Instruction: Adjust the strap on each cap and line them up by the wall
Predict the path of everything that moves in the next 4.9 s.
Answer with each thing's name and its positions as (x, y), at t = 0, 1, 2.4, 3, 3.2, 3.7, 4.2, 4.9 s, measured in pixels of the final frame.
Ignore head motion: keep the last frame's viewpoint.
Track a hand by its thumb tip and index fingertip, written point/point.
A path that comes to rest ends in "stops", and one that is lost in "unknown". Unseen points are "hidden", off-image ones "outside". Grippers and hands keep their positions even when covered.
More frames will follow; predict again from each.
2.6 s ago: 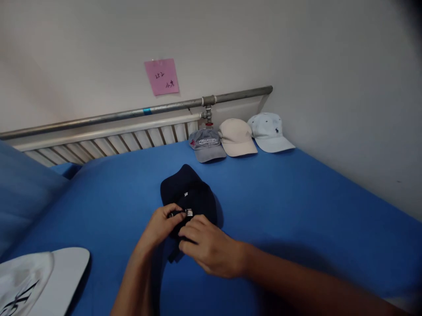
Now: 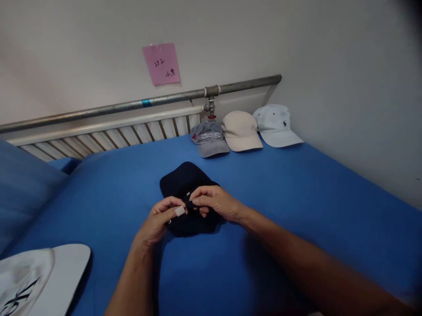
left hand: (183, 208)/(183, 206) (186, 204)/(186, 203) (188, 206)/(185, 202) (192, 210)/(188, 206) (191, 209)/(187, 206) (193, 211)/(191, 207) (189, 206)/(189, 208) (177, 212)/(187, 217)
right hand: (192, 202)/(192, 202) (194, 204)/(193, 204) (199, 206)/(195, 199) (198, 211)/(193, 205) (199, 211)/(193, 206) (200, 212)/(193, 208) (200, 209)/(195, 209) (195, 227)/(196, 226)

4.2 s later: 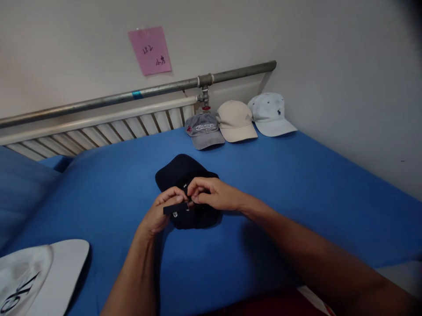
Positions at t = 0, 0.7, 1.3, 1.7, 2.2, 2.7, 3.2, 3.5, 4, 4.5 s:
left hand: (184, 196)/(185, 198) (171, 202)/(182, 207) (175, 217)/(179, 209) (178, 213)/(181, 204) (180, 215)/(182, 203) unknown
right hand: (195, 199)/(190, 198) (190, 216)/(191, 214) (195, 205)/(191, 203) (187, 213)/(182, 204) (185, 211)/(180, 205) (185, 207)/(184, 206) (188, 204)/(188, 202) (188, 199)/(189, 200) (193, 199)/(196, 203) (194, 200)/(197, 205)

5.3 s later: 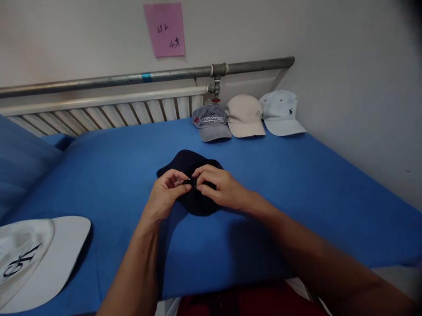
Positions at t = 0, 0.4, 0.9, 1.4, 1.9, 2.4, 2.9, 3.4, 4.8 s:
left hand: (192, 186)/(186, 179) (189, 185)/(182, 179) (191, 188)/(185, 183) (187, 187)/(180, 182) (187, 186)/(180, 182) (184, 185)/(179, 182) (184, 187)/(187, 191) (192, 197)/(189, 195) (192, 195)/(194, 196)
right hand: (199, 186)/(199, 190) (199, 186)/(197, 188) (198, 189)/(200, 191) (198, 190)/(197, 188) (195, 190)/(195, 186) (195, 192)/(196, 188) (199, 194)/(194, 193) (199, 197)/(195, 198) (198, 198)/(196, 194)

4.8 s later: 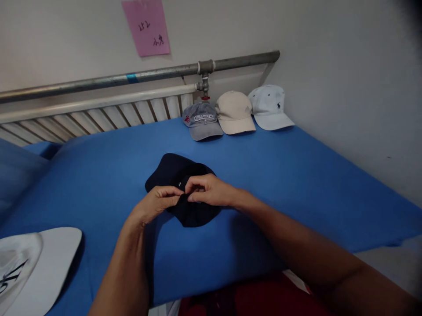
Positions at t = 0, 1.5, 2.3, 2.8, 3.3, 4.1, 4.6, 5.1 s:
navy baseball cap: (184, 188) (185, 186) (185, 186) (188, 185) (188, 185) (189, 188) (194, 188) (254, 221)
left hand: (183, 197)/(186, 198) (180, 195)/(179, 198) (179, 191)/(182, 194) (184, 201)/(189, 196) (183, 197)/(187, 202) (174, 195)/(168, 201) (194, 202)/(184, 207) (212, 203)/(212, 211)
right hand: (189, 199)/(187, 195) (200, 196)/(192, 194) (199, 194)/(191, 187) (206, 191)/(201, 194) (199, 197)/(199, 199) (195, 192)/(203, 194) (202, 192)/(206, 192) (268, 182)/(257, 172)

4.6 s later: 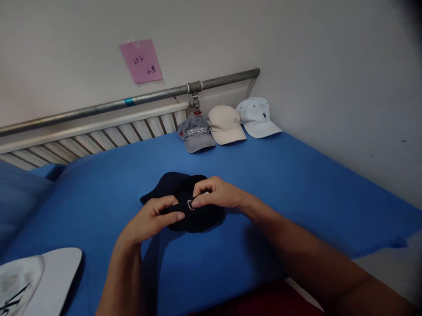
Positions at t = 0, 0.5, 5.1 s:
navy baseball cap: (185, 200) (231, 228) (183, 202)
left hand: (185, 214)/(177, 219) (195, 214)/(196, 221) (155, 187)/(166, 183)
right hand: (191, 204)/(197, 203) (241, 192)/(232, 183) (203, 186)/(201, 185)

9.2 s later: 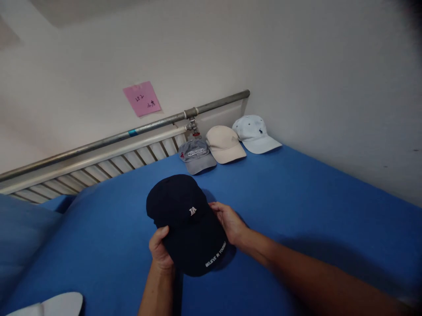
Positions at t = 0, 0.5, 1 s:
navy baseball cap: (187, 222) (197, 205) (182, 190)
left hand: (166, 222)/(171, 214) (179, 219)/(179, 208) (179, 214)/(173, 200)
right hand: (210, 206)/(206, 207) (217, 195)/(215, 194) (213, 190)/(210, 189)

